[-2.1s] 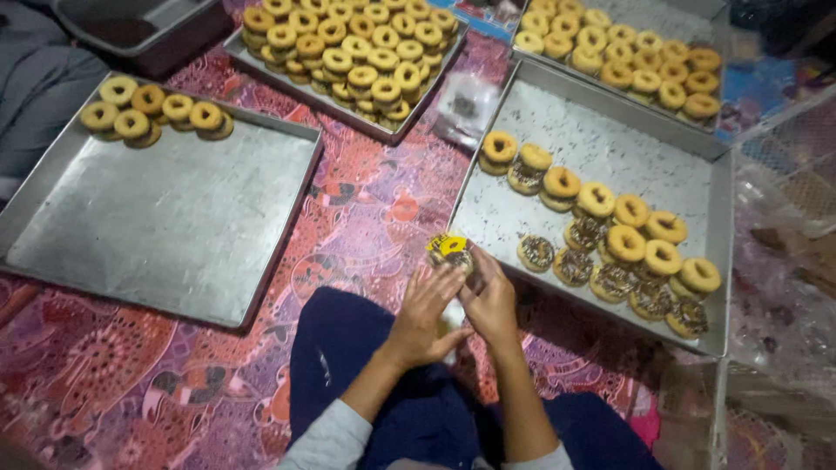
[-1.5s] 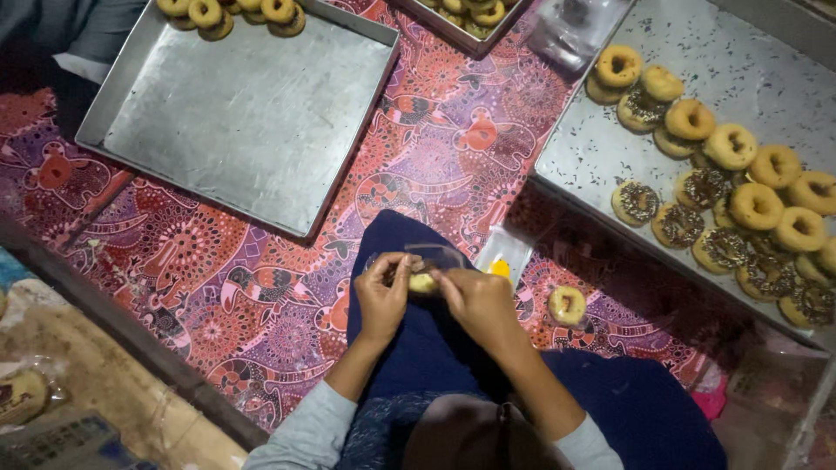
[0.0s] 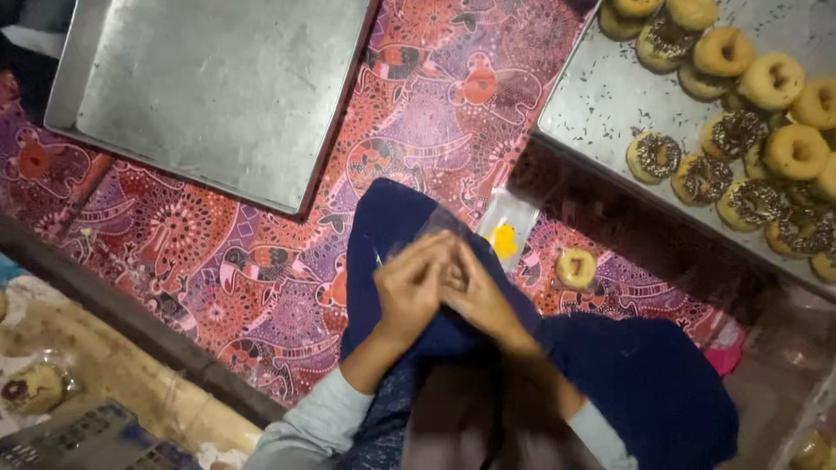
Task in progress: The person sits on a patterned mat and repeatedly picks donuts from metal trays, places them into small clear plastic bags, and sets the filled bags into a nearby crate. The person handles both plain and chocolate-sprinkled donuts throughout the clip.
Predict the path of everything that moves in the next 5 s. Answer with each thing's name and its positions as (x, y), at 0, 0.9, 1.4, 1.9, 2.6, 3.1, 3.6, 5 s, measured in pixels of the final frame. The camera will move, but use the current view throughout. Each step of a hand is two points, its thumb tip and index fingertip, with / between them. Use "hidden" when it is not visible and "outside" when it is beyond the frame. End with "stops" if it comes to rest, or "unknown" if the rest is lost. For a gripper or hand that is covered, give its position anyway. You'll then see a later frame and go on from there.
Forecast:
chocolate-sprinkled donut: hidden (435, 237) (559, 266) (583, 285) stops
small clear plastic bag: (444, 235) (437, 238) (560, 266) (568, 274) (580, 286) stops
chocolate-sprinkled donut: (653, 157) (653, 157) (653, 157) (653, 157) (653, 157) (642, 172) (548, 212) (412, 296)
small clear plastic bag: hidden hidden (499, 229) (529, 239) (534, 201) (498, 180) (515, 189) (421, 279)
left hand: (438, 254)/(442, 244) (408, 255)/(402, 270) (507, 235)/(508, 213) (534, 244)/(533, 219) (527, 219)/(507, 177) (470, 155)/(489, 156) (462, 157)/(491, 145) (406, 271)/(412, 266)
right hand: (442, 287)/(445, 244) (467, 255)/(465, 262) (578, 258)/(580, 248) (533, 230)/(537, 223) (535, 238)/(547, 209) (621, 199)/(661, 149) (533, 235)/(561, 195) (428, 278)/(440, 270)

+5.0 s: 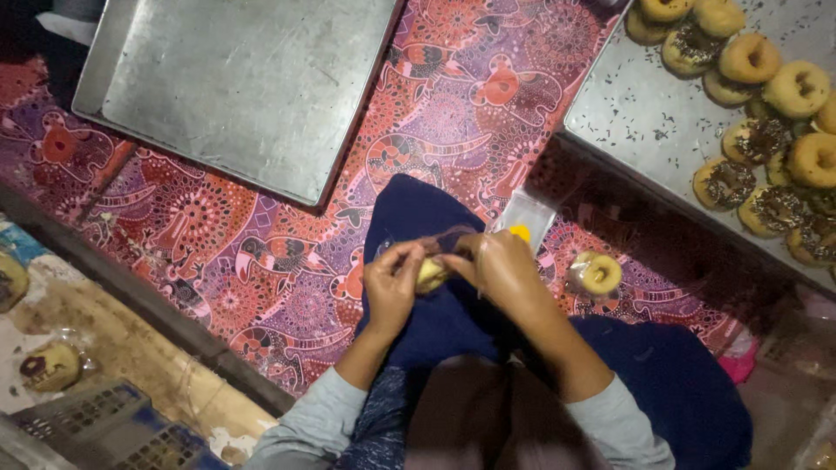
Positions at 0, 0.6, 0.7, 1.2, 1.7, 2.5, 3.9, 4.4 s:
chocolate-sprinkled donut: (598, 274) (598, 274) (598, 274) (598, 274) (598, 274) (617, 269) hidden hidden
small clear plastic bag: (596, 274) (596, 274) (596, 274) (596, 274) (596, 274) (617, 269) hidden hidden
chocolate-sprinkled donut: (430, 273) (442, 263) (449, 263) (449, 287) (438, 246) (616, 264) hidden hidden
small clear plastic bag: (438, 257) (443, 258) (450, 256) (452, 273) (438, 246) (616, 264) hidden hidden
small clear plastic bag: hidden hidden hidden hidden hidden hidden (564, 233) (622, 242)
left hand: (422, 249)/(428, 244) (434, 240)/(437, 230) (435, 245)/(441, 234) (409, 243)/(407, 227) (417, 254)/(415, 265) (598, 266)/(589, 264) (566, 262)/(578, 241) (621, 211)/(625, 183)
right hand: (445, 256)/(457, 250) (445, 240)/(438, 211) (460, 223)/(454, 193) (462, 256)/(449, 243) (470, 242)/(477, 249) (628, 261)/(646, 250) (751, 309)/(767, 292) (664, 260)/(686, 238)

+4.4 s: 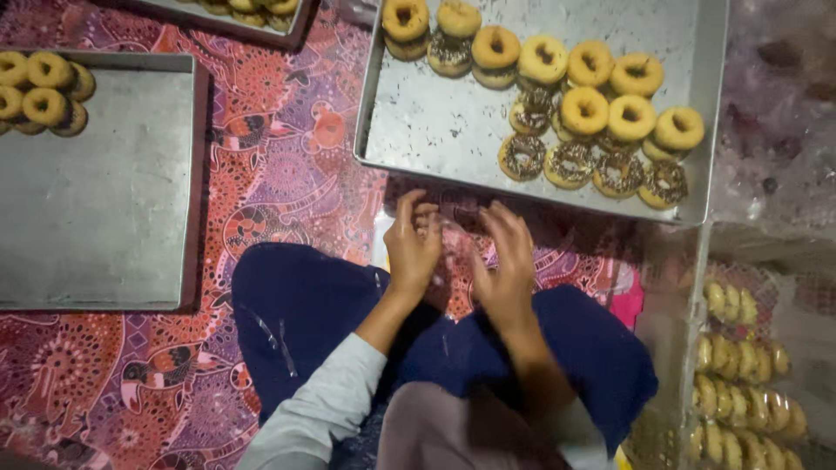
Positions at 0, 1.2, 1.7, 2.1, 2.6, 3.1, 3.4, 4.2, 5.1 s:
chocolate-sprinkled donut: (584, 111) (489, 204) (434, 173) (362, 243) (295, 325) (315, 310) (316, 308) (318, 302) (429, 281)
small clear plastic bag: (447, 242) (412, 164) (444, 190) (369, 251) (300, 306) (315, 298) (318, 286) (317, 297) (429, 280)
left hand: (436, 216)/(428, 193) (369, 152)/(396, 141) (451, 225)/(435, 184) (383, 281)/(382, 263) (274, 300)/(275, 296) (297, 302)/(300, 292) (292, 303)/(284, 288) (289, 301)/(293, 313) (405, 235)/(396, 212)
right hand: (473, 247)/(478, 224) (473, 218)/(502, 178) (443, 206)/(467, 173) (392, 260)/(391, 236) (304, 311)/(306, 304) (330, 271)/(321, 247) (334, 305)/(334, 277) (347, 285)/(355, 293) (414, 222)/(420, 212)

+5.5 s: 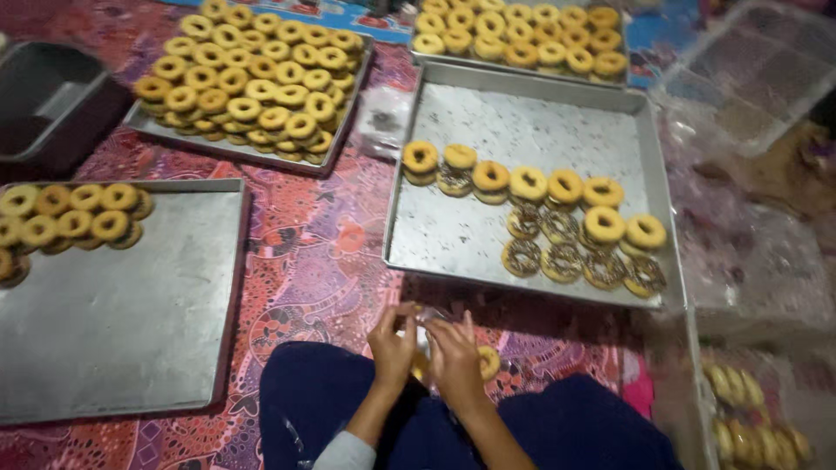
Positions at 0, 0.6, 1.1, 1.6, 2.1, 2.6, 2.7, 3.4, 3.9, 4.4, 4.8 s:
chocolate-sprinkled donut: (604, 225) (599, 221) (535, 279) (422, 309) (363, 341) (313, 428) (307, 411) (307, 425) (294, 372) (432, 358) (466, 365)
small clear plastic bag: (428, 326) (444, 286) (408, 270) (406, 298) (353, 347) (302, 405) (290, 403) (304, 407) (290, 370) (431, 357) (466, 365)
left hand: (415, 319)/(414, 310) (404, 271)/(400, 269) (371, 271)/(397, 259) (402, 290)/(425, 276) (383, 383)/(387, 360) (311, 391)/(319, 385) (316, 390)/(322, 380) (289, 400)/(285, 386) (284, 397)/(290, 399) (411, 361)/(407, 352) (416, 357)/(418, 351)
right hand: (433, 335)/(431, 314) (546, 245)/(561, 242) (537, 288)/(548, 267) (426, 325)/(438, 288) (392, 356)/(388, 330) (326, 410)/(329, 407) (319, 397)/(308, 377) (347, 402)/(337, 395) (341, 365)/(338, 371) (452, 348)/(452, 344) (470, 354)/(482, 339)

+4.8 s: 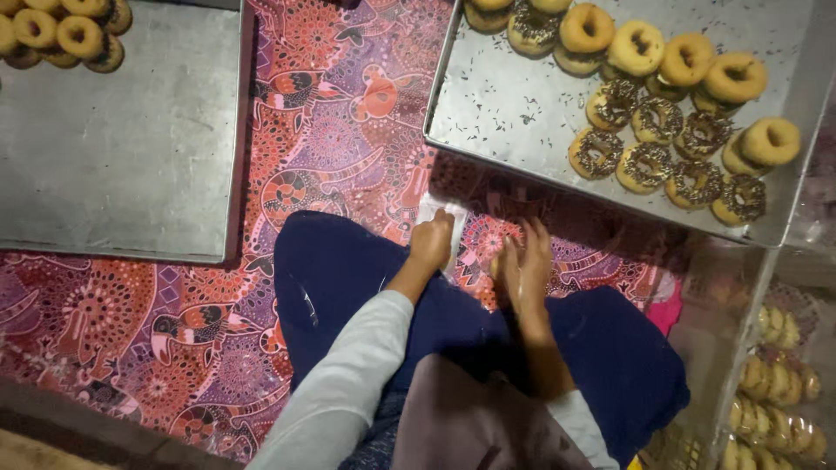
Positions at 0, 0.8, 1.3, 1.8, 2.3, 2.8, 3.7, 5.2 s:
chocolate-sprinkled donut: (614, 104) (614, 104) (614, 104) (618, 95) (463, 199) (438, 173) (340, 293) (347, 299)
small clear plastic bag: (441, 222) (458, 224) (461, 207) (422, 188) (408, 178) (431, 166) (346, 274) (357, 278)
left hand: (445, 233)/(448, 227) (449, 221)/(442, 189) (464, 239)/(447, 208) (387, 163)/(392, 161) (362, 157)/(387, 152) (441, 203)/(436, 173) (320, 265)/(333, 265) (331, 274)/(334, 262)
right hand: (510, 241)/(525, 225) (473, 233)/(470, 223) (468, 239)/(472, 213) (587, 114)/(649, 87) (469, 214)/(480, 167) (427, 191)/(453, 148) (379, 262)/(372, 255) (396, 229)/(394, 204)

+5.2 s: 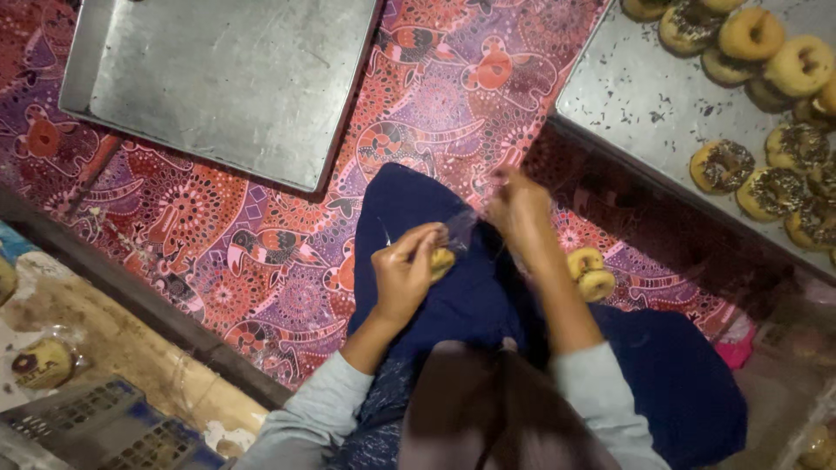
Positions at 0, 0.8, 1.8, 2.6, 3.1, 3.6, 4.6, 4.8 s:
chocolate-sprinkled donut: (597, 285) (597, 285) (597, 285) (597, 285) (619, 295) (651, 301) (818, 379) outside
small clear plastic bag: (597, 285) (597, 285) (597, 285) (597, 285) (619, 295) (651, 301) (818, 379) outside
chocolate-sprinkled donut: (584, 264) (584, 264) (584, 264) (584, 264) (601, 272) (637, 292) (799, 367) outside
small clear plastic bag: (584, 264) (584, 264) (584, 264) (584, 264) (601, 272) (637, 292) (799, 367) outside
chocolate-sprinkled donut: (440, 262) (456, 268) (438, 238) (452, 241) (712, 319) (692, 297) outside outside
small clear plastic bag: (448, 245) (452, 261) (427, 233) (440, 240) (689, 316) (655, 294) (825, 366) outside
left hand: (424, 236)/(429, 225) (435, 237)/(438, 236) (398, 225)/(405, 234) (428, 249)/(423, 261) (606, 293)/(600, 268) (628, 252)/(633, 238) (745, 321)/(739, 293) (625, 263)/(620, 241)
right hand: (492, 208)/(495, 183) (473, 233)/(460, 231) (456, 242)/(458, 232) (475, 250)/(484, 237) (707, 308)/(688, 297) (686, 293)/(668, 275) outside outside

